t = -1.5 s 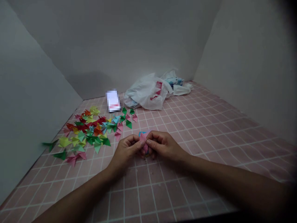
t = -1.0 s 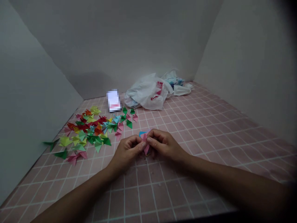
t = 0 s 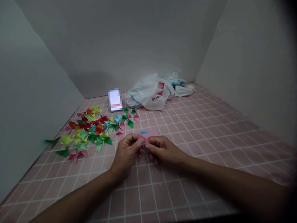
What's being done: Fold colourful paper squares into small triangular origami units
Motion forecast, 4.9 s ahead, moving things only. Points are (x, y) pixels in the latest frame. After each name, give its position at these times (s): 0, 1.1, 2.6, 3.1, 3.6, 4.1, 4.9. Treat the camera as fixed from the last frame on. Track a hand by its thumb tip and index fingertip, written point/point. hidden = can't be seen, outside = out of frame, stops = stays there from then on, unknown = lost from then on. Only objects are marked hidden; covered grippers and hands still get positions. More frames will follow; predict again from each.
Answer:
folded pink origami paper: (143, 140) (146, 143) (148, 142) stops
left hand: (146, 139)/(142, 143) (143, 137)/(145, 135) (146, 140)/(145, 142) (146, 140)/(145, 143) stops
right hand: (143, 145)/(149, 153) (146, 140)/(149, 145) (149, 140)/(151, 148) (148, 141)/(152, 149) (148, 139)/(151, 147) (149, 140)/(151, 146) (150, 141)/(151, 147)

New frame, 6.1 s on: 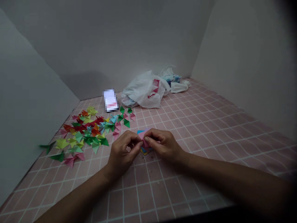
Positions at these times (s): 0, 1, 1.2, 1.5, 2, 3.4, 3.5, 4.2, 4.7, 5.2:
left hand: (140, 142)/(140, 144) (143, 143)/(142, 142) (143, 142)/(140, 142) (143, 141)/(141, 140) (141, 139)/(139, 141) (144, 142)/(141, 139) (144, 141)/(141, 141) (141, 137)/(141, 140) (141, 138)/(141, 137) (141, 138)/(143, 136)
right hand: (146, 139)/(147, 145) (145, 140)/(146, 146) (144, 141)/(145, 146) (144, 141)/(144, 146) (144, 141)/(145, 145) (145, 139)/(148, 145) (144, 138)/(147, 145) (142, 139)/(144, 141) stops

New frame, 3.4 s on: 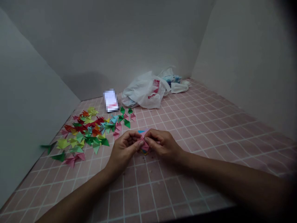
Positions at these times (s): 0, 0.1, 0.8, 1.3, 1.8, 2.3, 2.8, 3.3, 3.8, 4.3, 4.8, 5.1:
right hand: (146, 139)/(148, 146) (145, 138)/(147, 145) (143, 139)/(144, 141) (142, 138)/(145, 141) (141, 140)/(144, 140) (142, 140)/(145, 138) (143, 139)/(145, 143) (143, 140)/(146, 147) (144, 140)/(146, 147) (144, 140)/(147, 149) (145, 140)/(147, 147) (144, 141)/(146, 144)

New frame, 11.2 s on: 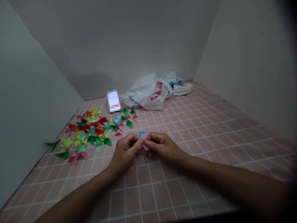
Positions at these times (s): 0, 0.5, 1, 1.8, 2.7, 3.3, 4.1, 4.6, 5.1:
left hand: (145, 139)/(141, 147) (140, 135)/(142, 142) (147, 142)/(147, 139) (141, 145)/(143, 146) (143, 144)/(148, 137) (143, 144)/(144, 143) stops
right hand: (144, 142)/(149, 149) (145, 139)/(149, 145) (146, 137)/(151, 138) (150, 139)/(150, 140) (148, 143)/(145, 144) stops

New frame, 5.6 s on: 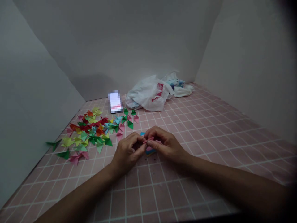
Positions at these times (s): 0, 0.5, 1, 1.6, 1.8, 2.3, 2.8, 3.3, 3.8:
right hand: (147, 142)/(149, 143) (149, 141)/(149, 143) (149, 138)/(150, 140) (151, 137)/(152, 140) (150, 138)/(151, 141) (148, 138)/(149, 144) (148, 141)/(147, 142) (145, 144)/(148, 143) (150, 139)/(152, 143)

